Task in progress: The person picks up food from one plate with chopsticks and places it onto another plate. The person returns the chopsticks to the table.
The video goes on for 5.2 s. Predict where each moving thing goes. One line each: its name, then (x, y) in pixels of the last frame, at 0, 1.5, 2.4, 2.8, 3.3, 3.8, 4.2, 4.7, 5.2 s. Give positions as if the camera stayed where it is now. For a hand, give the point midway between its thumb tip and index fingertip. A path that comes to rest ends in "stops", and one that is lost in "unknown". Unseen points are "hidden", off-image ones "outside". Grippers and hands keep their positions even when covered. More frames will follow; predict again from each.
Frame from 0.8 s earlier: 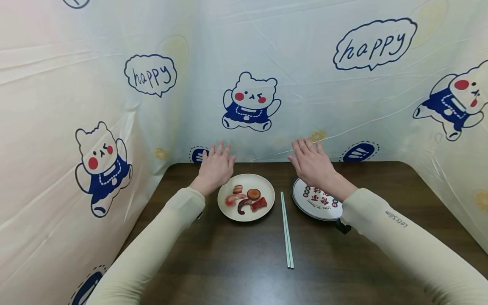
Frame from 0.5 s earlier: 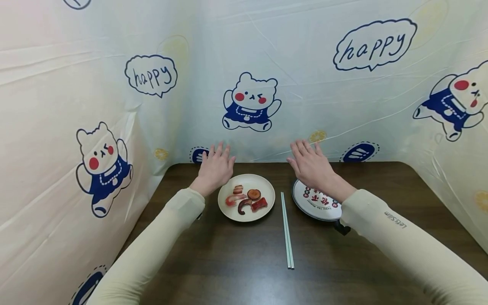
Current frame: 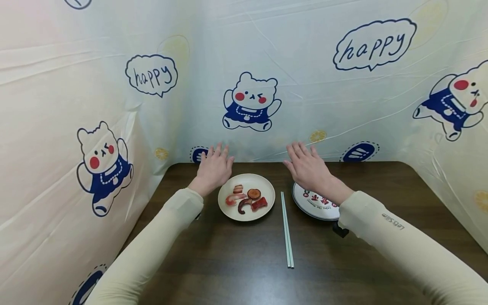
left hand: (223, 152) (218, 161) (215, 171) (214, 177) (213, 183) (213, 189) (215, 191) stops

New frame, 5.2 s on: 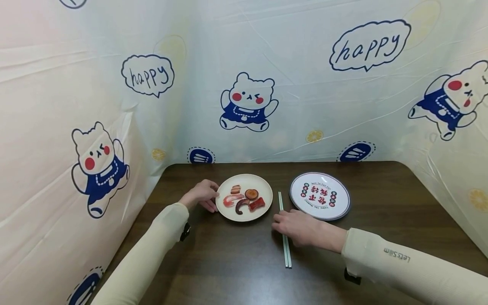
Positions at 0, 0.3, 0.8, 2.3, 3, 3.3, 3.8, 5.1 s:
pair of pale green chopsticks: (284, 228) (283, 229) (279, 232) (271, 242) stops
right hand: (278, 235) (278, 239) (274, 242) (257, 251) stops

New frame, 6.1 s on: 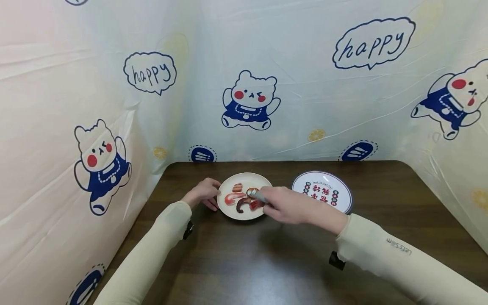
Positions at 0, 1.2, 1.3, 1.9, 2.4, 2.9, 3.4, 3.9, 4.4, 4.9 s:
pair of pale green chopsticks: (270, 202) (290, 197) (290, 197) (294, 202) (298, 204) (299, 207) (299, 205) (296, 193) (291, 178) (288, 174)
right hand: (255, 208) (275, 194) (274, 194) (277, 200) (280, 201) (280, 202) (280, 202) (279, 190) (279, 173) (275, 169)

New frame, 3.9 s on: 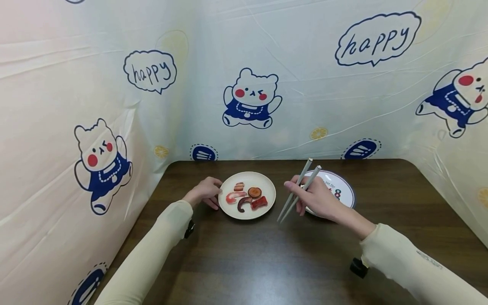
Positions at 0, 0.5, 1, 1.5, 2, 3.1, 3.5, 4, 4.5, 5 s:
pair of pale green chopsticks: (297, 192) (293, 178) (289, 173) (285, 177) stops
right hand: (281, 190) (280, 172) (276, 169) (272, 171) (272, 170) stops

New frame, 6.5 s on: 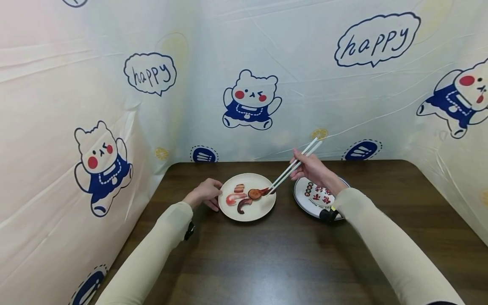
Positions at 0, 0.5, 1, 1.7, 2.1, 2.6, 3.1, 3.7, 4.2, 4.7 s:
pair of pale green chopsticks: (294, 166) (300, 165) (311, 163) (329, 162) (336, 162) (342, 165) (345, 165) (345, 167) stops
dark red meat slice: (267, 191) (273, 190) (285, 186) (300, 183) (306, 182) (310, 184) (312, 184) stops
right hand: (286, 157) (295, 154) (307, 151) (324, 152) (331, 152) (337, 156) (338, 158) stops

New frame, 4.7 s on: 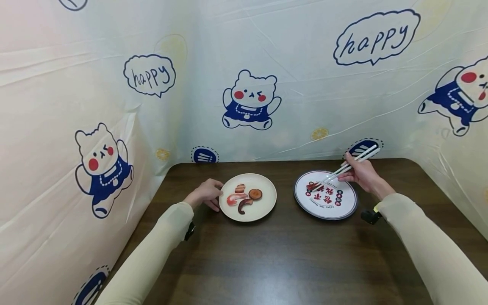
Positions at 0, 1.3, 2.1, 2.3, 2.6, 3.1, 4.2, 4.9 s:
pair of pale green chopsticks: (345, 169) (346, 168) (350, 164) (349, 164) (346, 161) (340, 156) (314, 162) (303, 162)
right hand: (338, 160) (338, 160) (343, 156) (341, 155) (337, 155) (324, 154) (308, 153) (296, 153)

